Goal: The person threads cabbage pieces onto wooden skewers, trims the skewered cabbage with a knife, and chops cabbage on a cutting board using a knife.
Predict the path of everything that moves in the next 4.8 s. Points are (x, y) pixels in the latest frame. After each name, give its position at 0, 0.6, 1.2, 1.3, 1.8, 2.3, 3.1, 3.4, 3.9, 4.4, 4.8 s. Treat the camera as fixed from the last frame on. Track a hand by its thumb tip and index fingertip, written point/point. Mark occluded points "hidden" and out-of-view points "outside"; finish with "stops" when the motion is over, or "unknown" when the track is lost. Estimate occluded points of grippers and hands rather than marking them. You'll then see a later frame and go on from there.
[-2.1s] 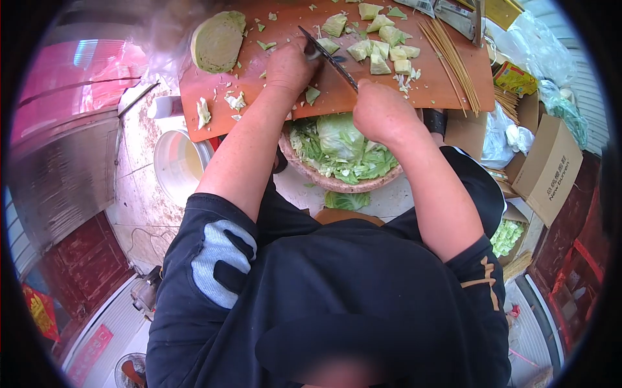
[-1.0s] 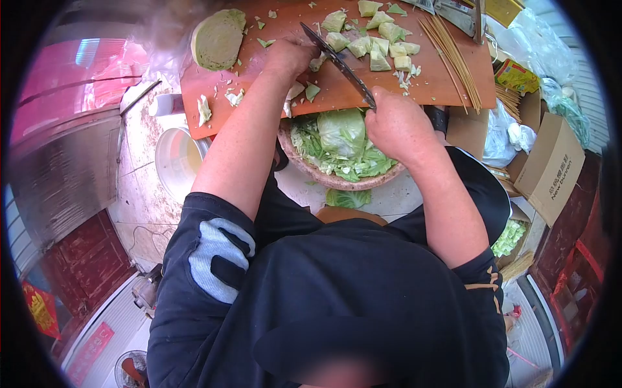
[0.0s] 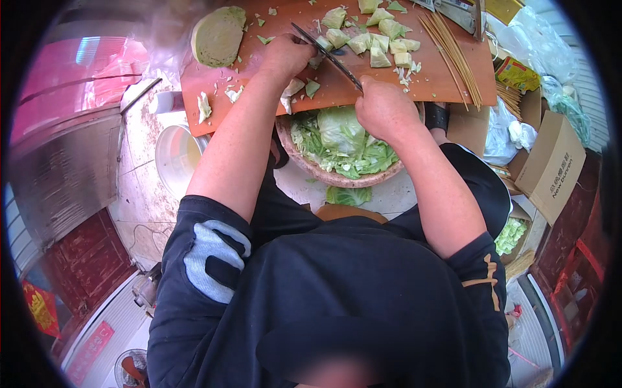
dark cleaver with wooden handle: (327, 55) (344, 49) (360, 77) (352, 78) (319, 78) (303, 104) (288, 98) (287, 93) (308, 95) (343, 105) (306, 99)
whitish cabbage wedge: (293, 88) (293, 88) (293, 88) (293, 88) (284, 87) (289, 96) (287, 98) (288, 97) (267, 88) (284, 85) (283, 86)
left hand: (315, 52)/(311, 51) (398, 376)/(440, 368) (254, 120)/(252, 103) (258, 99)/(257, 82) (279, 83)/(272, 89) (283, 93)/(282, 101) (285, 93)/(284, 100) (286, 94)/(281, 102) (263, 89)/(265, 89) (278, 86)/(277, 83) (282, 87)/(276, 88)
right hand: (372, 101)/(369, 95) (384, 115)/(387, 99) (398, 143)/(402, 130) (394, 143)/(398, 131) (369, 136)/(375, 128) (345, 153)/(350, 141) (329, 149)/(334, 138) (325, 142)/(330, 129) (359, 135)/(360, 124) (383, 156)/(384, 143) (345, 150)/(350, 140)

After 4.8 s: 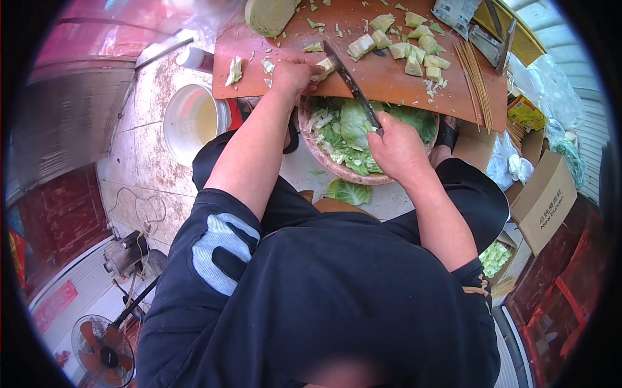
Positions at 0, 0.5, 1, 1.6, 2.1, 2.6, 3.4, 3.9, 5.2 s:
dark cleaver with wooden handle: (350, 81) (353, 84) (355, 82) (347, 82) (366, 91) (343, 87) (339, 77) (340, 76) (324, 73)
whitish cabbage wedge: (324, 69) (320, 69) (320, 69) (321, 69) (324, 69) (325, 70) (320, 73) (316, 75) (313, 76)
left hand: (322, 69)/(316, 69) (314, 71)/(311, 69) (315, 71)/(315, 64) (317, 72)/(320, 67) (319, 67)/(314, 67) (327, 65)/(317, 68) (322, 66)/(317, 66) (315, 73)/(308, 71) (316, 74)/(303, 69)
right hand: (376, 135)/(380, 128) (363, 129)/(363, 129) (368, 129)/(369, 129) (363, 128)/(361, 129) (376, 143)/(380, 139) (370, 138)/(376, 132) (373, 122)/(372, 118) (363, 121)/(365, 116) (357, 116)/(358, 110)

